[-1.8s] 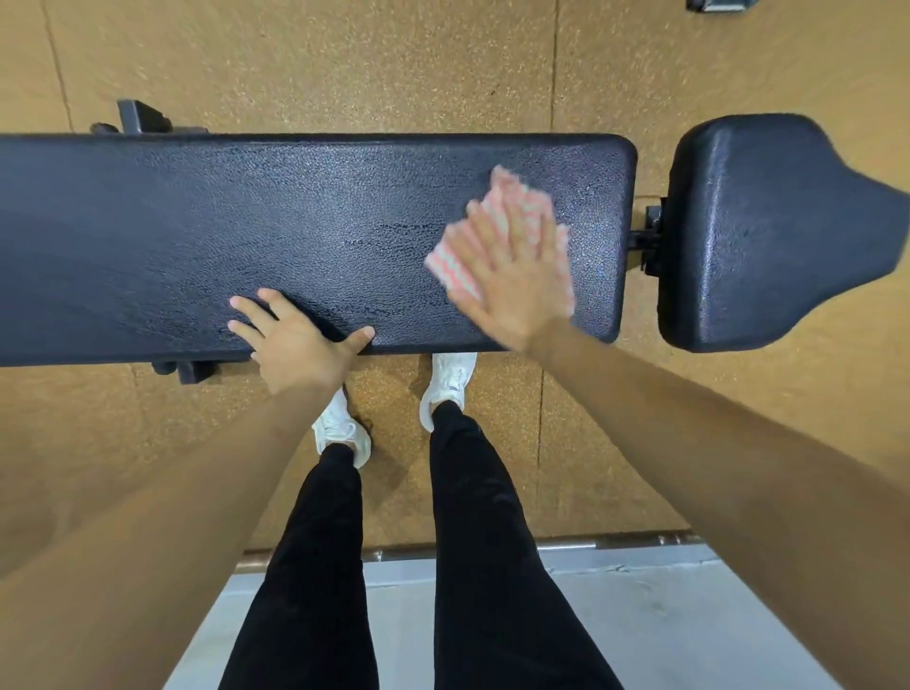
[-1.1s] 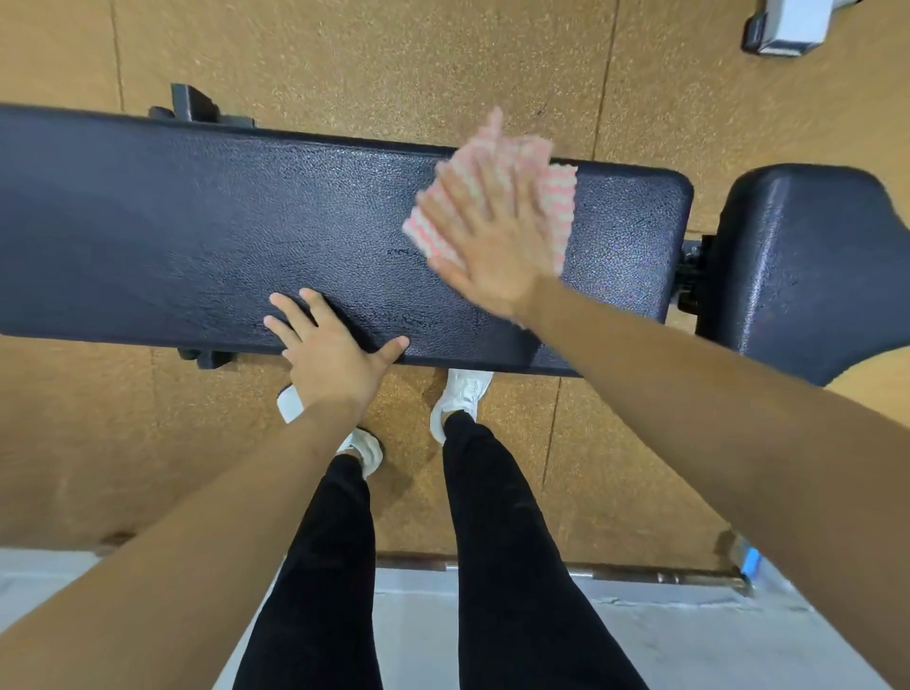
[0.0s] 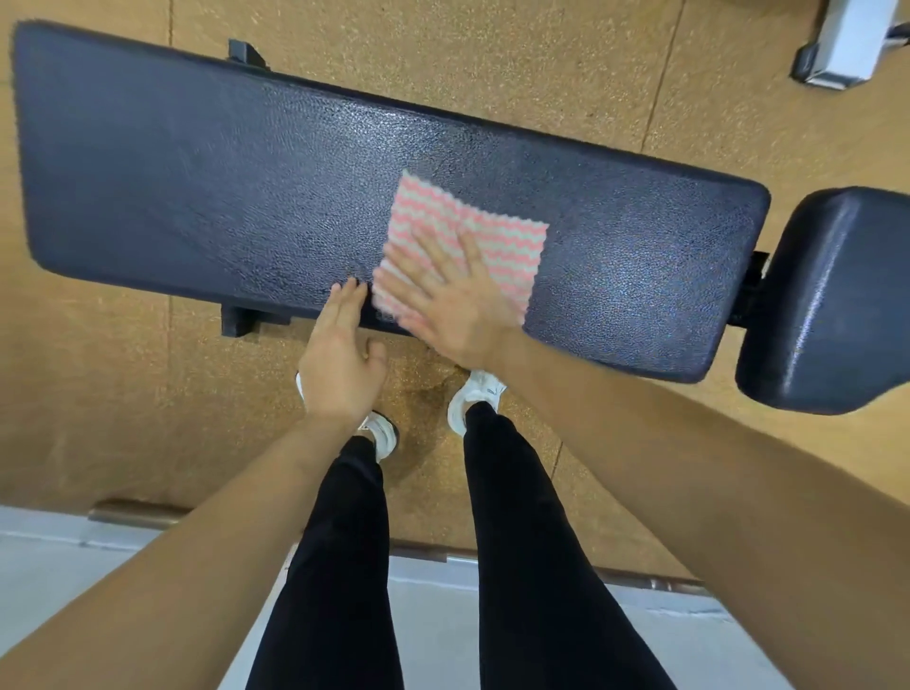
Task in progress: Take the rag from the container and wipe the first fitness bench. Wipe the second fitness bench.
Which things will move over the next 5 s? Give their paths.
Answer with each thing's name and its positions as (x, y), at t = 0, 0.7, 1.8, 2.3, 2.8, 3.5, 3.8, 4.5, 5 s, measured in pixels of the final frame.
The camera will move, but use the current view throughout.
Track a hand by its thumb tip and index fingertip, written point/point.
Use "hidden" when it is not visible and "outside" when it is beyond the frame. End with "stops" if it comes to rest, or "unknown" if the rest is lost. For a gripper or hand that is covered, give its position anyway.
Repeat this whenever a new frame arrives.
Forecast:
pink and white striped rag: (461, 259) (78, 435) hidden hidden outside outside outside outside outside
left hand: (368, 341)/(358, 282) (74, 481)/(119, 453) unknown
right hand: (401, 318)/(380, 268) (52, 425)/(63, 412) unknown

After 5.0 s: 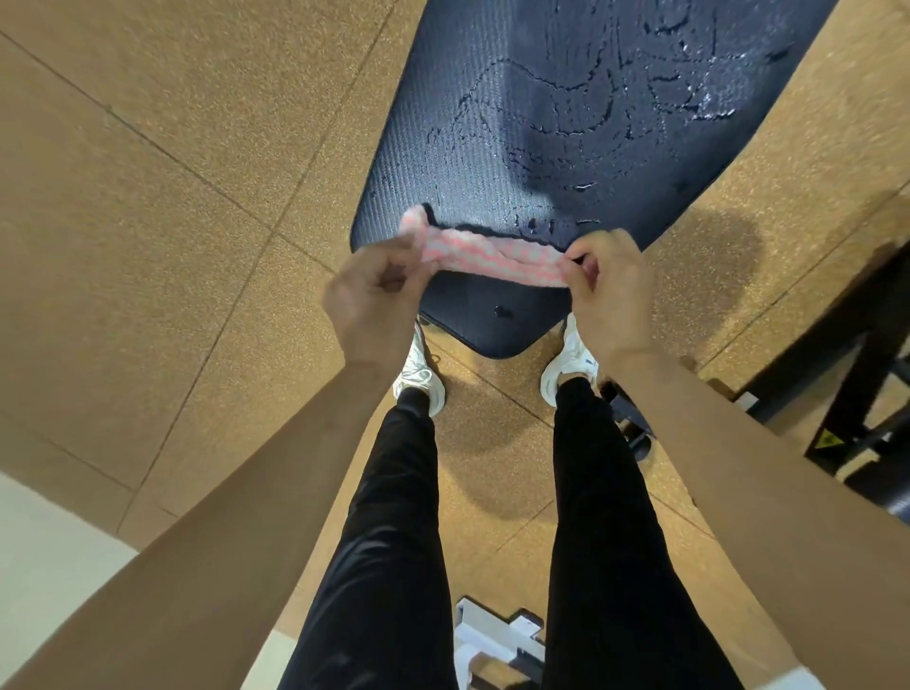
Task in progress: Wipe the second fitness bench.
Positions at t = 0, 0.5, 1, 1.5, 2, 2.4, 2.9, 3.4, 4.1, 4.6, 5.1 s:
pink and white striped rag: (486, 255) (460, 293) (511, 270) (443, 208) (511, 206) (527, 157) (544, 68) (581, 106) (653, 35) outside outside
left hand: (431, 265)/(418, 259) (448, 344)/(445, 329) (471, 313)/(470, 299) (482, 237)/(447, 181) (564, 266)/(552, 205) (573, 192)/(560, 133) (595, 135)/(575, 60) (629, 146)/(605, 79) (705, 110)/(703, 33) outside (796, 29)/outside
right hand: (572, 265)/(571, 262) (497, 298)/(496, 286) (554, 285)/(547, 267) (617, 251)/(651, 192) (638, 232)/(674, 167) (670, 213)/(683, 168) (697, 166)/(750, 100) (726, 170)/(754, 117) (778, 112)/(768, 95) outside outside

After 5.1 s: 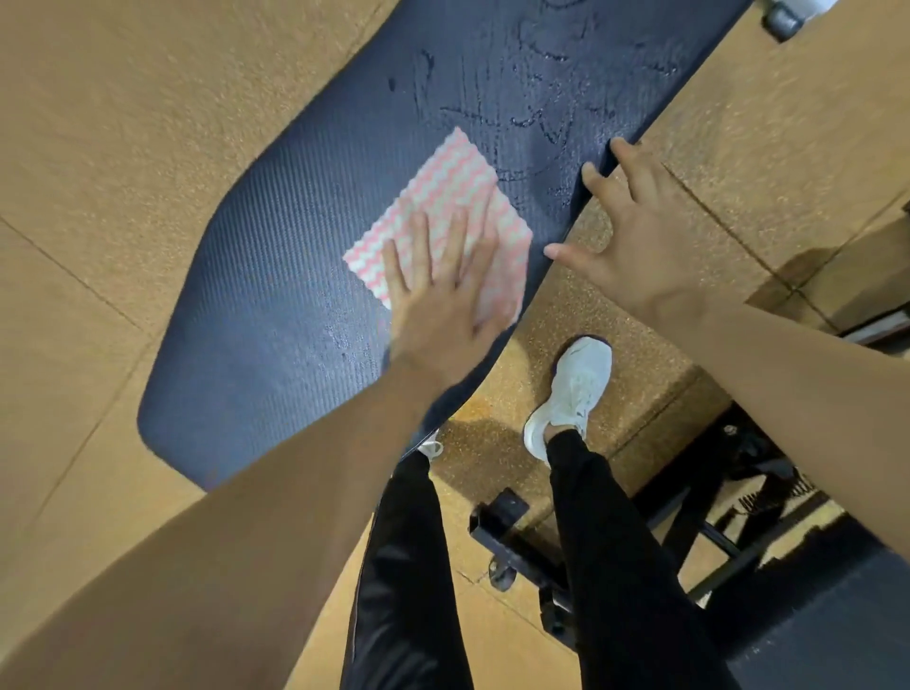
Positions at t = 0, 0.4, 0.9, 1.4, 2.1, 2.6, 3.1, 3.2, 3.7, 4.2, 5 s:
pink and white striped rag: (445, 235) (470, 268) (401, 75) (525, 162) (550, 6) outside outside outside outside outside outside
left hand: (506, 300)/(481, 227) (522, 326)/(524, 262) (459, 82)/(406, 25) (590, 215)/(571, 142) (629, 65)/outside outside (756, 26)/outside (763, 34)/outside outside outside outside
right hand: (550, 245)/(592, 169) (573, 213)/(601, 162) (614, 150)/(675, 61) (639, 144)/(674, 72) outside outside outside outside outside outside outside

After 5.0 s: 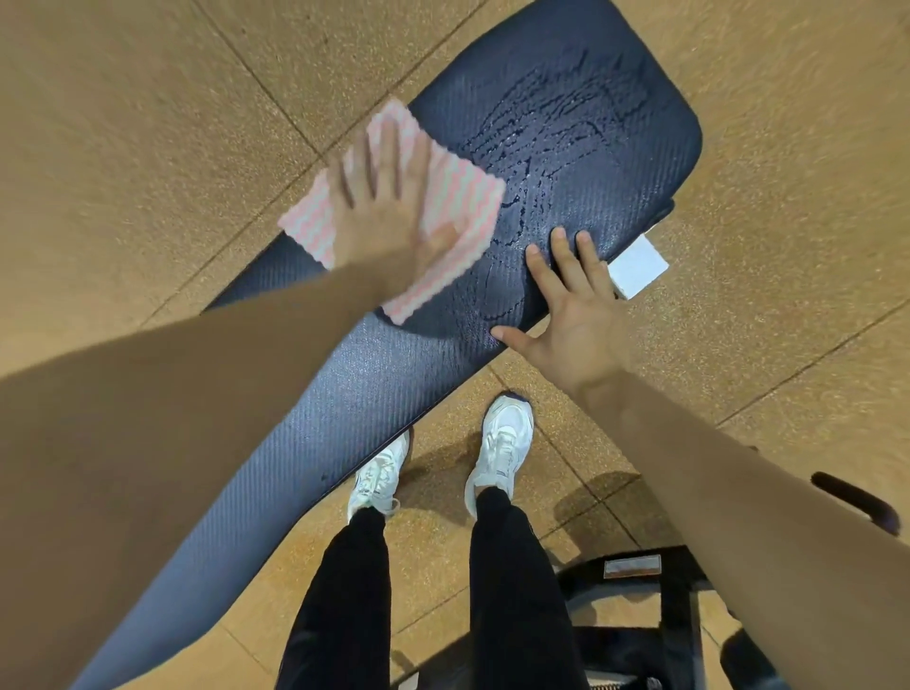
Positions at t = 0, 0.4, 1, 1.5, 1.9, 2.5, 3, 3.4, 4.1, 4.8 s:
pink and white striped rag: (398, 211) (442, 304) (460, 140) (534, 251) (534, 118) (625, 157) (612, 110) (583, 71) (631, 92) (489, 88)
left hand: (460, 214)/(412, 137) (498, 336)/(481, 266) (522, 127)/(492, 50) (598, 289)/(601, 223) (599, 111)/(592, 35) (699, 163)/(693, 115) (530, 208)/(493, 149) (532, 211)/(496, 146) (538, 197)/(500, 142) (542, 195)/(500, 139)
right hand: (495, 322)/(539, 242) (530, 329)/(538, 245) (583, 242)/(639, 181) (630, 259)/(640, 188) (672, 194)/(698, 131) (746, 145)/(743, 111) (563, 108)/(595, 29) (569, 59)/outside (617, 42)/(599, 41) (439, 102)/(442, 111)

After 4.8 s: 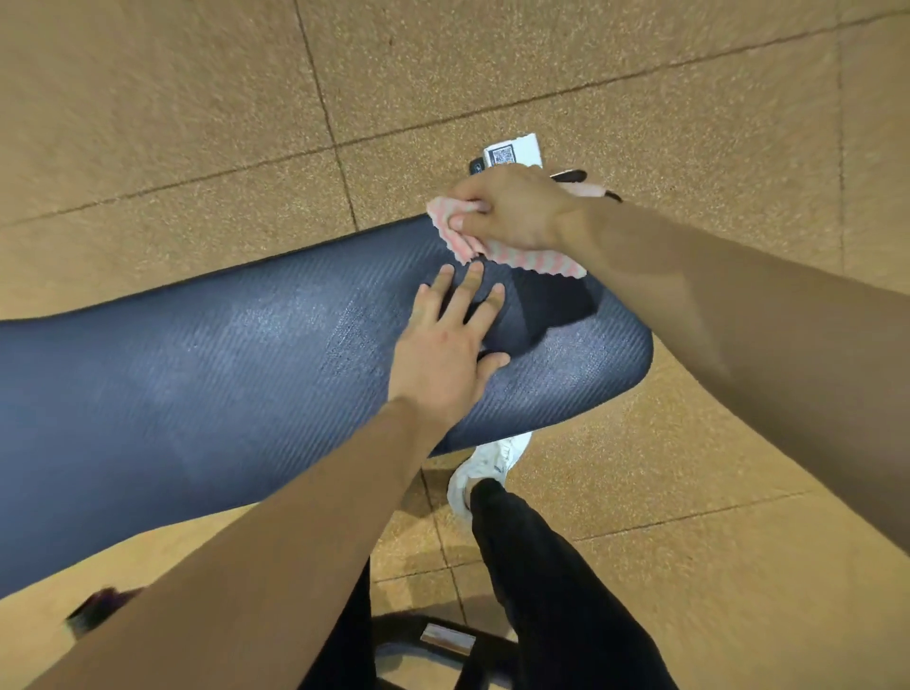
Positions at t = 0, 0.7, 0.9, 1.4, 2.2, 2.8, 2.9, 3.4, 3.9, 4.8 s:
pink and white striped rag: (502, 238) (347, 268) (278, 290) (150, 327) outside outside outside outside outside outside
left hand: (505, 352)/(492, 285) (229, 404)/(169, 372) (154, 406)/(78, 386) (136, 447)/(73, 397) outside outside outside outside outside outside
right hand: (454, 227)/(453, 231) (309, 267)/(323, 251) (243, 289)/(266, 283) (100, 326)/(139, 308) outside outside outside outside outside outside

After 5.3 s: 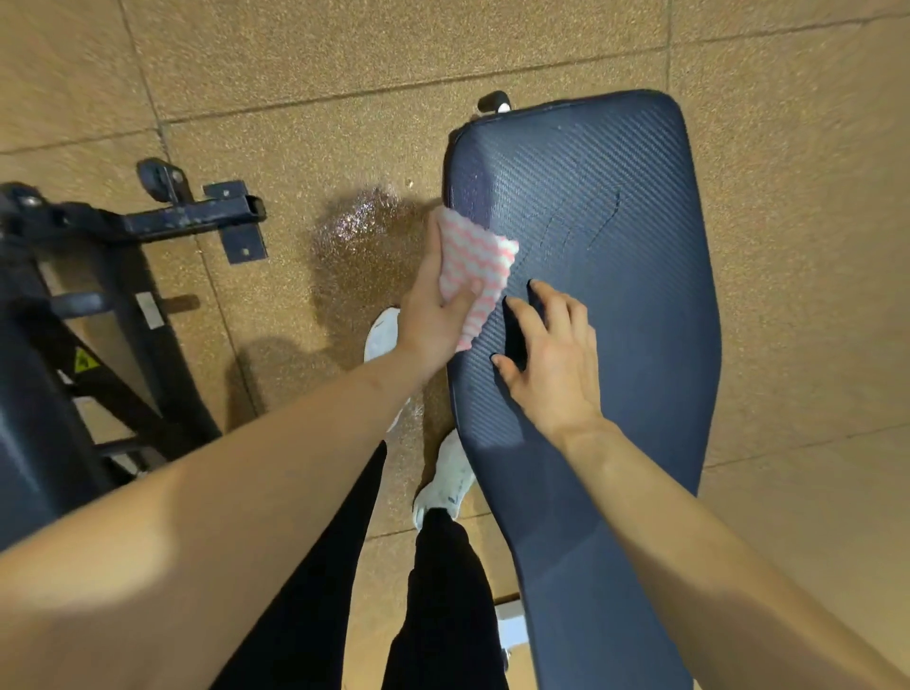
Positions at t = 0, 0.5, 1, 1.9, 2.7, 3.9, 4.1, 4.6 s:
pink and white striped rag: (469, 270) (471, 366) (484, 460) (533, 606) outside outside outside outside
left hand: (483, 279)/(433, 221) (487, 376)/(451, 331) (506, 475)/(486, 444) (544, 622)/(539, 609) outside outside stops
right hand: (501, 362)/(518, 302) (511, 444)/(526, 377) (538, 525)/(555, 479) (548, 676)/(576, 631) outside outside outside outside

